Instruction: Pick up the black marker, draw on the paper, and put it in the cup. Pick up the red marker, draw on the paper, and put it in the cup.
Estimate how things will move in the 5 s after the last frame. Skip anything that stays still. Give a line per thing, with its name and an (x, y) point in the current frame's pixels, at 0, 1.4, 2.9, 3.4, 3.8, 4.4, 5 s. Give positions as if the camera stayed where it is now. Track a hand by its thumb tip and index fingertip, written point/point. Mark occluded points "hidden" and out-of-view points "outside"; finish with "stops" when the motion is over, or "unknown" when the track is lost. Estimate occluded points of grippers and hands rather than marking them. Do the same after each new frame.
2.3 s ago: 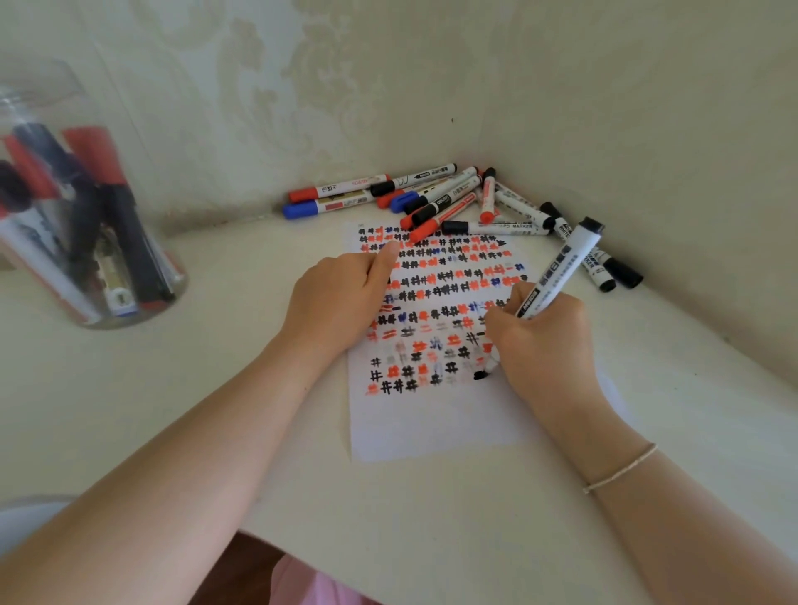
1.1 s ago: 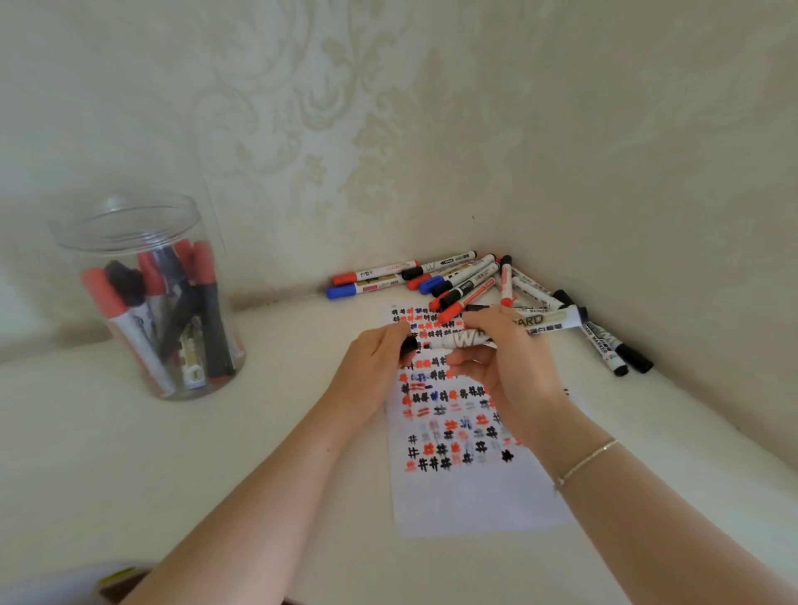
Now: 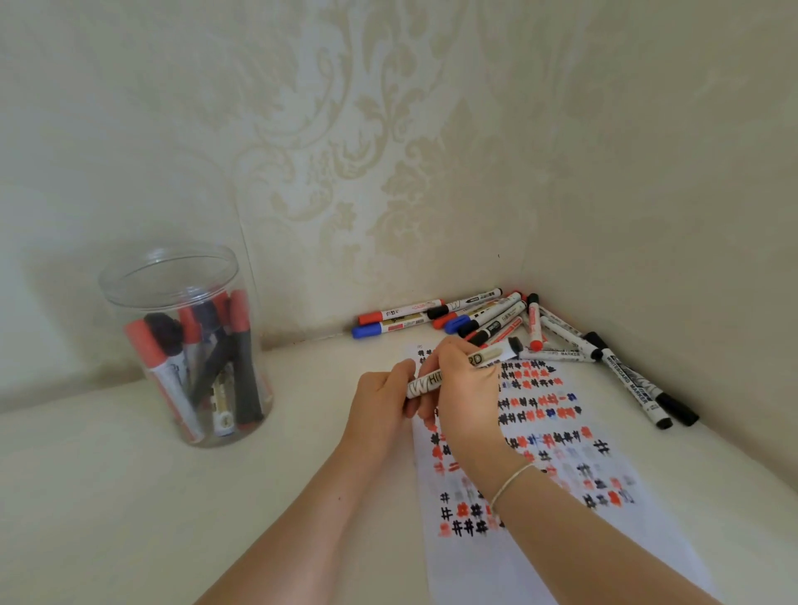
black whiteboard marker: (451, 371) (138, 202) hidden hidden hidden hidden hidden
red marker with red end: (399, 312) (388, 325) (459, 320) (454, 352) (488, 342) (516, 286) (511, 307)
left hand: (408, 363)/(409, 410) (110, 163)/(100, 180) (400, 305)/(404, 347) (411, 382)/(410, 375) (443, 362)/(451, 372) (504, 316)/(504, 345) (510, 333)/(459, 373)
right hand: (441, 362)/(420, 369) (360, 332)/(348, 328) (408, 311)/(427, 328) (412, 350)/(434, 357) (450, 352)/(460, 352) (474, 307)/(495, 311) (454, 316)/(500, 337)

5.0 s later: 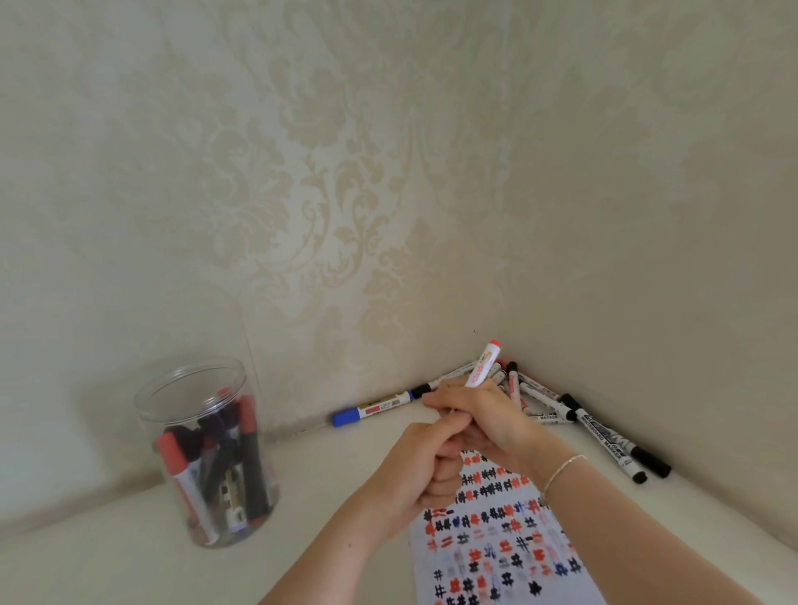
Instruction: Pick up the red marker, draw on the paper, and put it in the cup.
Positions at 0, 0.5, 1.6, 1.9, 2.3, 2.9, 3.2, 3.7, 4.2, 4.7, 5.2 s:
red marker with red end: (471, 384) (534, 393) (573, 512) (574, 515) (574, 514) (565, 460) (524, 459) (500, 452) (449, 413) (429, 403) (406, 422)
left hand: (471, 408)/(431, 449) (474, 484)/(444, 489) (466, 470)/(460, 468) (466, 472)/(461, 480) (470, 477)/(459, 505) (476, 484)/(476, 467) (477, 483)/(477, 468) (475, 480)/(478, 464) (440, 447)/(444, 471) (406, 429)/(427, 469) (382, 427)/(403, 486)
right hand: (425, 398)/(462, 413) (492, 390)/(512, 402) (540, 522)/(570, 538) (537, 527)/(562, 542) (540, 526)/(562, 540) (512, 443)/(517, 455) (496, 444)/(497, 444) (470, 441)/(477, 451) (430, 418)/(436, 419) (404, 419)/(413, 420) (402, 354)/(410, 378)

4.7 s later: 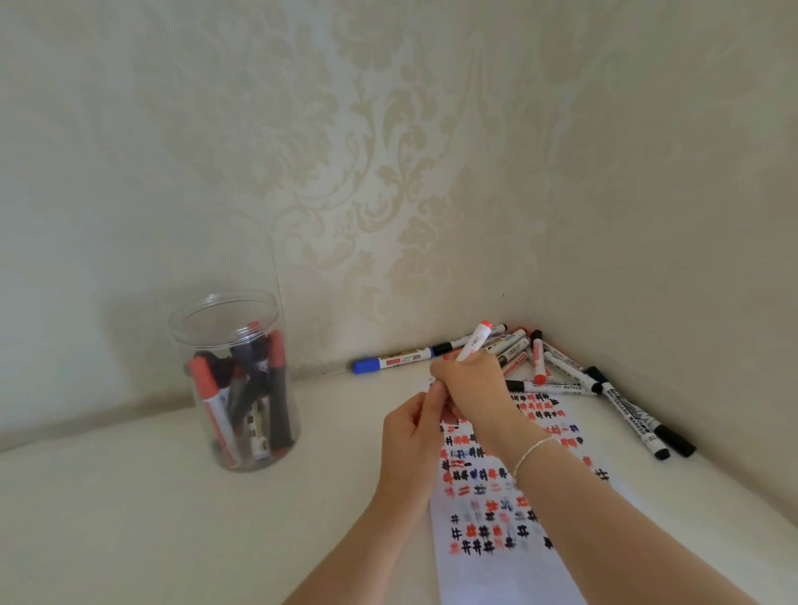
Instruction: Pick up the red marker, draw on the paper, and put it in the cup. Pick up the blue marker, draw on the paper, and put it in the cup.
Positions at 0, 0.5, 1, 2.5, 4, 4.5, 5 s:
red marker with red end: (461, 358) (437, 374) (407, 359) (257, 342) hidden hidden hidden
blue marker: (397, 359) (397, 359) hidden (364, 310) (506, 380) (557, 378) (612, 462)
left hand: (437, 381)/(455, 421) (412, 377)/(431, 434) (378, 350)/(389, 371) (274, 312)/(268, 314) (505, 416)/(495, 469) (493, 437)/(455, 452) (512, 461)/(496, 465)
right hand: (432, 372)/(442, 373) (436, 307)/(442, 332) (425, 314)/(433, 323) (344, 295)/(344, 287) (462, 392)/(498, 402) (511, 377)/(536, 387) (560, 470)/(599, 481)

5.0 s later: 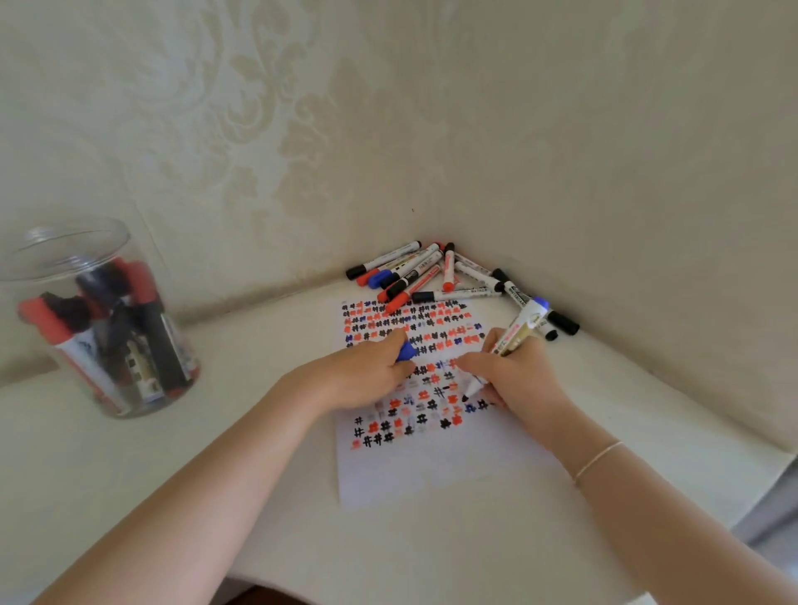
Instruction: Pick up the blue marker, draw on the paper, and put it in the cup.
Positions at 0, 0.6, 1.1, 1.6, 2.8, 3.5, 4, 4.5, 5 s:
blue marker: (506, 348) (502, 357) (497, 361) (498, 359) (444, 310) (343, 298) (87, 170) (8, 202) (85, 296)
left hand: (417, 362)/(402, 368) (414, 365)/(401, 370) (412, 365)/(401, 369) (415, 361)/(406, 371) (427, 325)/(426, 342) (317, 280)/(300, 345) (57, 99)/(43, 103) (51, 137)/(5, 123) (104, 257)/(86, 265)
right hand: (459, 362)/(491, 364) (466, 369)/(481, 373) (462, 372)/(479, 373) (463, 372)/(483, 375) (410, 301)/(424, 314) (360, 253)/(369, 277) (175, 201)/(156, 220) (134, 262)/(100, 230) (318, 279)/(313, 240)

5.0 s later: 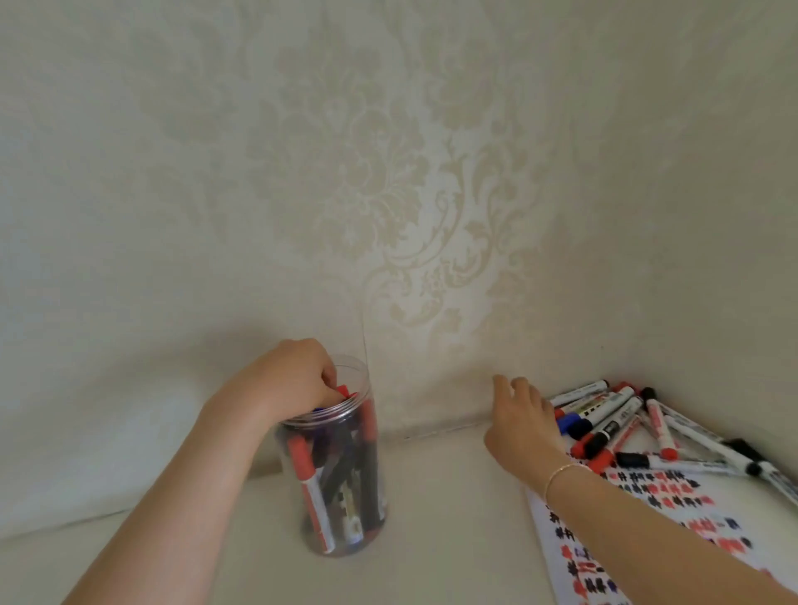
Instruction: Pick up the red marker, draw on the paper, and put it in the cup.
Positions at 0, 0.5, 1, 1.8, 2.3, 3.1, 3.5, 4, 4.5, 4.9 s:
blue marker: (327, 430) (324, 447) (323, 455) (322, 469) stops
red marker with white end: (581, 404) (562, 416) (496, 374) (612, 428) (656, 481) outside outside outside outside outside
left hand: (341, 390)/(328, 398) (338, 378)/(321, 398) (443, 337)/(453, 318) (530, 415)/(536, 475) (588, 471)/(607, 534) (692, 511)/(632, 553) (676, 527)/(627, 574) (670, 521)/(625, 571) (669, 522)/(626, 572) (629, 509)/(622, 563)
right hand: (506, 421)/(499, 376) (537, 425)/(517, 415) (451, 357)/(444, 347) (535, 409)/(562, 439) (601, 474)/(604, 499) outside outside outside outside outside

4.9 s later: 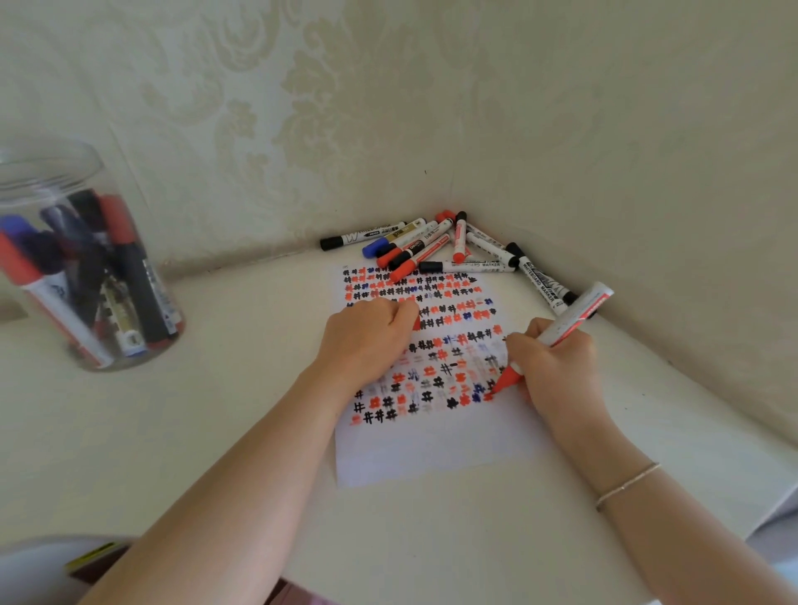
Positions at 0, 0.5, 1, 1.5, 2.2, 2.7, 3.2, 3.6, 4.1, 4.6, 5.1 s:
red marker with white end: (552, 336) (516, 293) (458, 291) (418, 272) outside (133, 180) (283, 261) (266, 274) hidden hidden hidden
red-capped white marker: (413, 242) (413, 242) (413, 242) (413, 242) (413, 242) (413, 242) (413, 242) (413, 242) (413, 242) (413, 254) (460, 280)
clear plastic jar: (77, 262) (77, 262) (77, 262) (77, 262) (77, 262) (126, 252) (258, 230) (242, 216) (230, 182) stops
left hand: (410, 295)/(397, 335) (416, 288)/(435, 318) (420, 276)/(429, 321) (373, 264)/(385, 309) outside (135, 128)/(118, 99) (301, 196)/(287, 184) (283, 199)/(268, 206) (326, 203)/(343, 174) (367, 173)/(379, 154) (434, 272)/(416, 247)
right hand: (513, 346)/(533, 357) (471, 272)/(471, 284) (445, 253)/(426, 285) (417, 243)/(417, 261) (75, 148)/(79, 93) (116, 251)/(161, 183) (278, 241)/(305, 169) (290, 244)/(286, 141) (419, 263)/(397, 243) (399, 266)/(396, 257) (408, 260)/(413, 258)

